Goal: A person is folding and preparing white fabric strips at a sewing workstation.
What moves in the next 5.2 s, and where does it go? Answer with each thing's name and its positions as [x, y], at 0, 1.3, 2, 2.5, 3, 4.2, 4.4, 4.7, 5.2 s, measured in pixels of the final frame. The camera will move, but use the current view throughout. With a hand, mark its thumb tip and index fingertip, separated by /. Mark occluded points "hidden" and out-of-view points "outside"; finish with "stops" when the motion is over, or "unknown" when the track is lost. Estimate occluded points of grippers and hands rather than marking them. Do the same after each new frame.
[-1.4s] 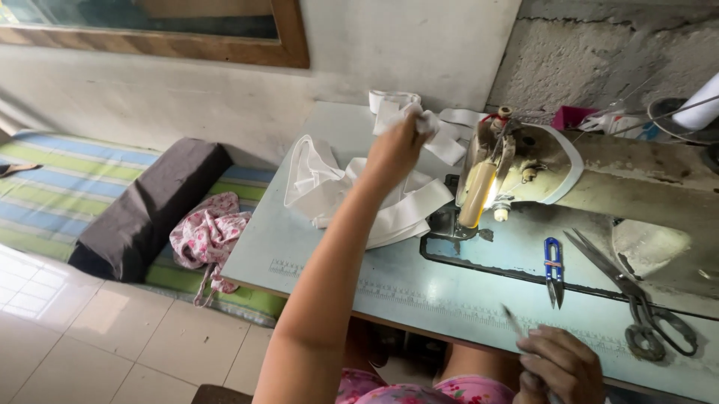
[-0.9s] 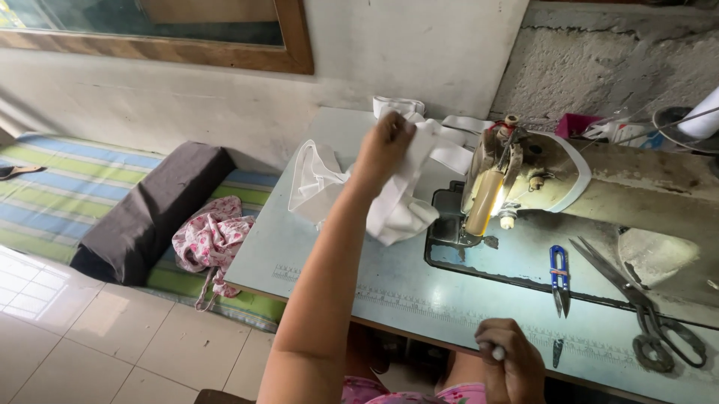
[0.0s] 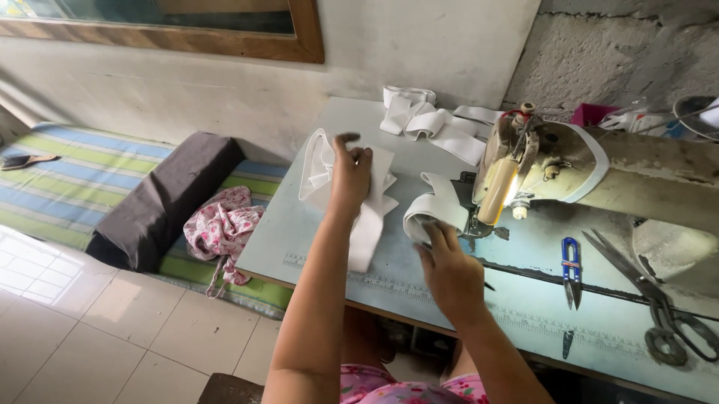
white pen with black tip: [483, 283] [455, 312] [511, 313] [552, 319] hidden [406, 322] [379, 342] [382, 339] [409, 349]
white elastic band: [368, 219] [379, 273] [391, 278] [482, 294] [392, 317] [388, 279] [371, 267] [379, 272] [350, 244]
white elastic band: [433, 215] [423, 227] stops
white elastic band: [445, 196] [435, 207] stops
left hand: [367, 152]/[359, 141] [304, 240]/[311, 240] [283, 244]/[290, 240] [341, 267]/[345, 262] [385, 239]/[381, 227] [366, 254]/[374, 259] [345, 240]/[354, 235] [346, 249]/[354, 242] [334, 206]/[351, 205]
right hand: [416, 246]/[426, 227] [436, 311]/[449, 297] [473, 300]/[493, 287] [593, 336]/[615, 336] [439, 400]/[419, 386] [395, 305]/[405, 302] [385, 322]/[387, 314] [397, 336]/[395, 317] outside/[434, 387]

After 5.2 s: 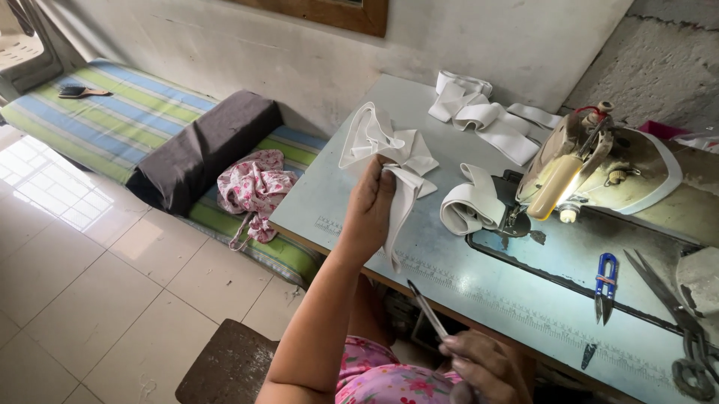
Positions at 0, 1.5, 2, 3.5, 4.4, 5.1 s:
white pen with black tip: [436, 322] [475, 337] [465, 335] [503, 316] [470, 308] [463, 302]
white elastic band: [402, 208] [402, 227] [407, 226] [420, 234] [426, 262] [418, 263]
left hand: [391, 169]/[405, 172] [389, 199]/[400, 193] [395, 193]/[405, 195] [414, 198]/[417, 191] [434, 218]/[433, 211] [423, 219]/[424, 214]
right hand: [457, 380]/[455, 362] [476, 342]/[464, 330] [473, 354]/[463, 336] [507, 327]/[498, 310] [453, 310]/[453, 303] [449, 300]/[448, 292]

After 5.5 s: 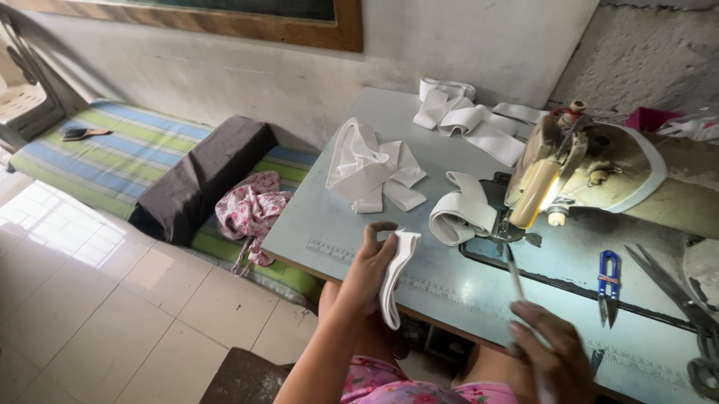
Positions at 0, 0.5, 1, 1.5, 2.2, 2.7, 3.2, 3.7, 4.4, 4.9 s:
white pen with black tip: [524, 309] [581, 345] [530, 329] [493, 260] [515, 267] [501, 270] [529, 284] [602, 329] [518, 339] [455, 346]
white elastic band: [397, 273] [489, 109] [496, 134] stops
white elastic band: [455, 219] [455, 219] [461, 203] [450, 283] [489, 325] [466, 313] [497, 275] [533, 307] [478, 310] [419, 269]
white elastic band: [471, 201] [471, 201] [468, 193] [463, 233] [469, 267] [476, 246] [461, 250] [372, 190] [370, 201] [370, 201]
left hand: [393, 235]/[396, 229] [479, 126]/[465, 108] [450, 200]/[441, 203] [466, 215]/[456, 204] [458, 236]/[458, 232] [464, 226]/[468, 221] [441, 217]/[459, 205] [428, 185]/[429, 190] [485, 290]/[481, 276] [409, 210]/[404, 203]
right hand: [510, 339]/[510, 324] [572, 363]/[562, 348] [518, 317]/[516, 323] [472, 256]/[485, 270] [488, 259]/[505, 274] [483, 265]/[493, 261] [518, 267]/[521, 258] [565, 303]/[560, 310] [500, 311]/[495, 292] [448, 350]/[452, 340]

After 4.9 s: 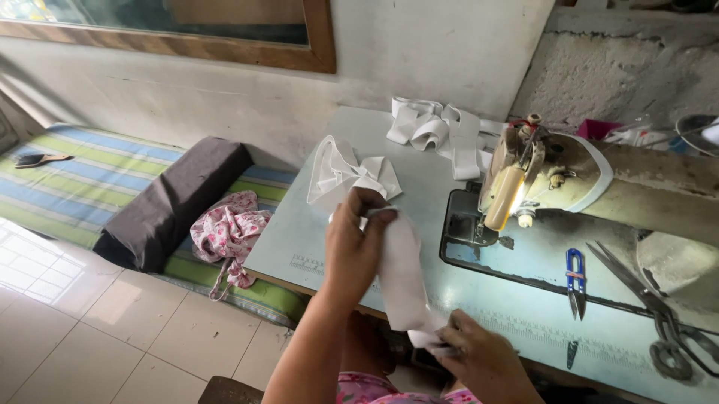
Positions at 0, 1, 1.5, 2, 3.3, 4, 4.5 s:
white pen with black tip: [440, 349] [529, 373] [515, 343] [539, 349] hidden [477, 311] [423, 311]
white elastic band: [402, 275] [415, 273] [404, 257] [408, 274] [383, 317] [409, 307] [416, 288]
left hand: [390, 217]/[385, 211] [348, 191]/[343, 189] [321, 194]/[317, 191] [305, 220]/[305, 214] [380, 254]/[376, 238] [399, 283]/[409, 280] [398, 280]/[401, 285]
right hand: [434, 354]/[437, 344] [471, 363]/[468, 353] [493, 330]/[486, 314] [492, 323]/[512, 319] [426, 348]/[409, 353] [423, 286]/[430, 280] [415, 286]/[421, 263]

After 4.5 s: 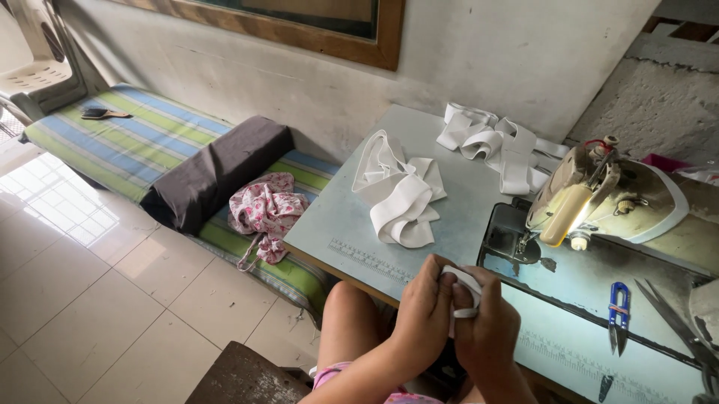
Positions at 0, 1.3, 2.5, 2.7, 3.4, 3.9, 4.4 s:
white pen with black tip: [465, 313] [452, 359] [497, 374] [497, 370] [482, 362] [483, 334] [496, 336]
white elastic band: [463, 290] [425, 244] [421, 261] [418, 257] [431, 264] [446, 278] [440, 271]
left hand: [449, 278]/[451, 283] [418, 205]/[425, 209] [408, 234]/[420, 232] [406, 222]/[418, 224] [418, 229]/[430, 233] [435, 247]/[446, 246] [429, 242]/[439, 241]
right hand: [461, 287]/[469, 267] [451, 385]/[449, 366] [486, 374]/[491, 367] [507, 385]/[514, 379] [482, 365]/[483, 362] [465, 323]/[468, 319] [484, 334]/[487, 333]

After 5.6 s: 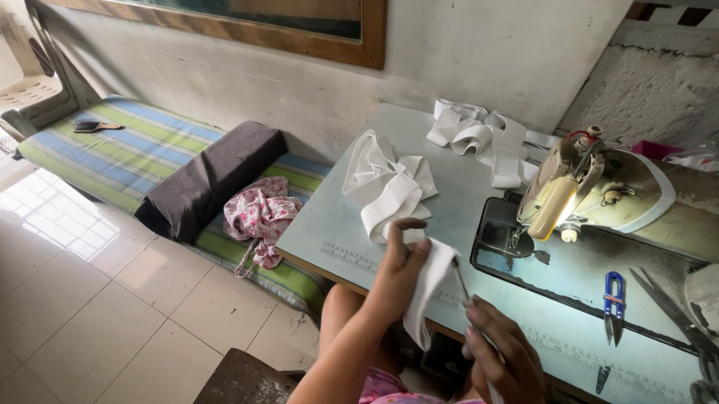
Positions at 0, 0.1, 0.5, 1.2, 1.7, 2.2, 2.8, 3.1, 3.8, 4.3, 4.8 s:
white pen with black tip: [474, 325] [528, 312] [544, 332] [514, 329] [483, 287] [504, 315] [527, 347] [497, 376] [512, 296] [504, 298] [435, 325]
white elastic band: [427, 286] [408, 271] [469, 165] [485, 168] stops
white elastic band: [392, 206] [392, 206] [392, 206] [405, 215] [450, 289] [433, 306] [392, 263] [377, 269] [460, 294] [472, 293] [437, 259]
left hand: [425, 240]/[423, 228] [410, 229]/[412, 225] [458, 139]/[449, 133] [392, 212]/[392, 208] [450, 265]/[430, 224] [441, 265]/[438, 263] [331, 178]/[338, 190] [339, 172]/[341, 185] [442, 259]/[450, 263] [457, 269]/[456, 269] [412, 214]/[418, 221]
right hand: [480, 339]/[473, 329] [505, 360]/[504, 331] [542, 360]/[541, 347] [507, 318]/[495, 316] [454, 278]/[467, 280] [446, 310]/[458, 302] [474, 331]/[489, 331] [466, 362]/[451, 347] [472, 275]/[477, 274] [473, 272]/[479, 276] [424, 317]/[434, 296]

